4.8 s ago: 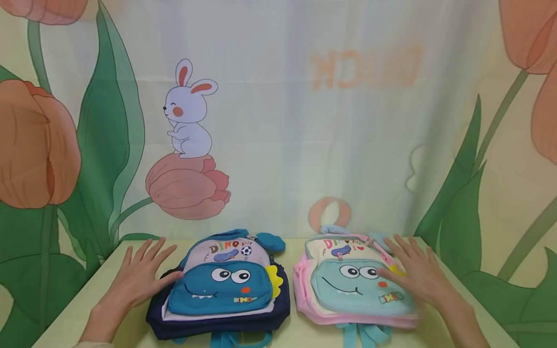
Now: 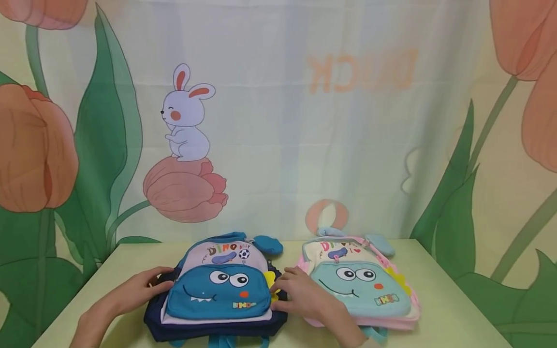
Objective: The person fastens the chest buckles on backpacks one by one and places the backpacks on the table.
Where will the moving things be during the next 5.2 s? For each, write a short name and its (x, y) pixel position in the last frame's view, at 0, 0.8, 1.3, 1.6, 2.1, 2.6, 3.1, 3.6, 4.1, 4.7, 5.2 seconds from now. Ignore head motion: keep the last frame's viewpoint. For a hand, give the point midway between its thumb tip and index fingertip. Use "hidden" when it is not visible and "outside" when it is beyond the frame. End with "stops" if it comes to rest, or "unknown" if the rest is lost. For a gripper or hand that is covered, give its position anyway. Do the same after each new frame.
navy blue dinosaur backpack: (218, 288) (217, 286) (219, 280) (219, 275) (217, 271) (219, 270) (225, 269) (228, 267) (227, 266) (228, 266) (234, 266)
left hand: (182, 268) (186, 259) (192, 246) (188, 234) (192, 226) (204, 226) (220, 235) (219, 240) (208, 237) (215, 238) (225, 244)
right hand: (271, 291) (270, 293) (271, 295) (264, 294) (257, 296) (253, 299) (251, 302) (266, 276) (279, 259) (285, 253) (287, 251)

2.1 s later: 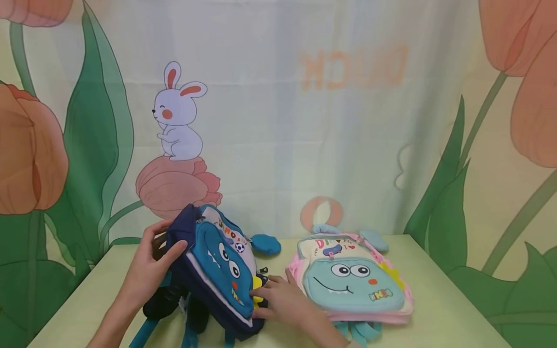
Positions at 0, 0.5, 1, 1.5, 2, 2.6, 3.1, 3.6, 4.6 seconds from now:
navy blue dinosaur backpack: (211, 270) (214, 269) (219, 268) (222, 266) (221, 265) (222, 265) stops
left hand: (185, 225) (197, 225) (214, 233) (213, 239) (202, 236) (208, 237) (219, 243) stops
right hand: (252, 294) (248, 297) (246, 300) (261, 274) (273, 257) (279, 251) (281, 248) (276, 249) (233, 218)

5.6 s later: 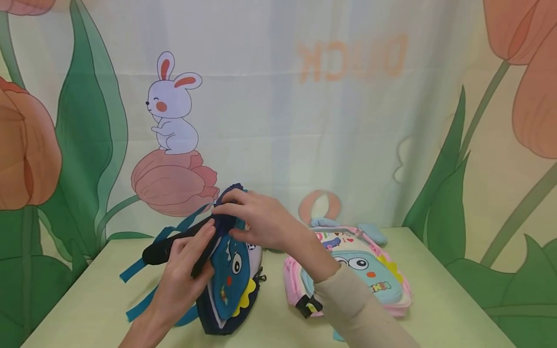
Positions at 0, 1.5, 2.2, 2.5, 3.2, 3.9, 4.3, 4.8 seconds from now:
navy blue dinosaur backpack: (225, 258) (227, 255) (225, 255) (222, 255) (213, 260) (220, 271) (219, 275) (216, 279)
left hand: (219, 241) (231, 249) (230, 253) (230, 254) (227, 263) (233, 287) (235, 297) (231, 309)
right hand: (226, 219) (253, 216) (262, 222) (264, 226) (269, 242) (271, 274) (271, 283) (271, 294)

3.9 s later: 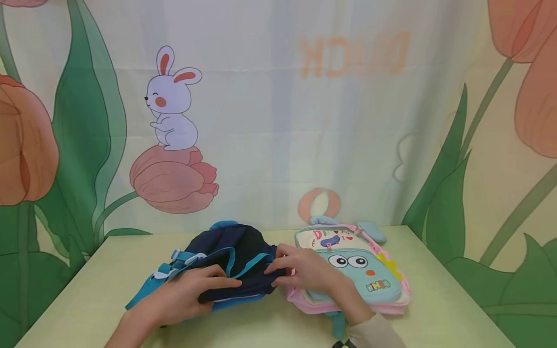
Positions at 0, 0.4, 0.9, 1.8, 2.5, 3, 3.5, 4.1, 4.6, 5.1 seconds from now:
navy blue dinosaur backpack: (219, 268) (218, 272) (215, 276) stops
left hand: (233, 285) (234, 294) (230, 306) (232, 307) (240, 307) (217, 275) (205, 263) (200, 272) stops
right hand: (270, 271) (270, 281) (270, 291) (270, 291) (270, 286) stops

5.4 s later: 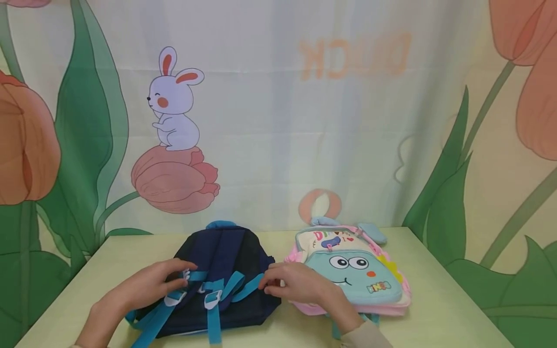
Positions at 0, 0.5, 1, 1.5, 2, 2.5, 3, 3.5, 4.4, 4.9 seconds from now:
left hand: (200, 268) (193, 258) (193, 258) (193, 257) (193, 257) (194, 259) (196, 262) (201, 265) (213, 270) (214, 271)
right hand: (264, 281) (240, 269) (219, 272) (211, 276) (212, 280) (216, 277) (227, 270) (233, 269) stops

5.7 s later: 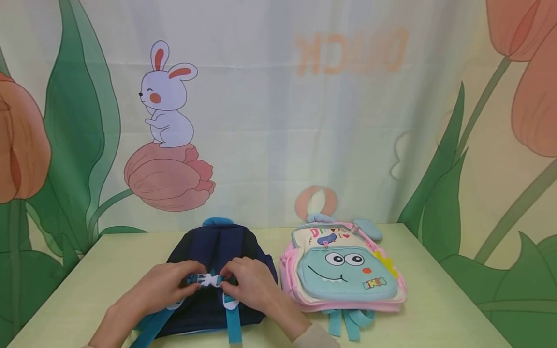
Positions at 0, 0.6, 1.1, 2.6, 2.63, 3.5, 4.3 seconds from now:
left hand: (210, 272) (209, 272) (206, 273) (215, 274) (215, 274) (217, 273) (245, 275)
right hand: (227, 271) (226, 271) (226, 272) (227, 271) (227, 271) (229, 265) (261, 253)

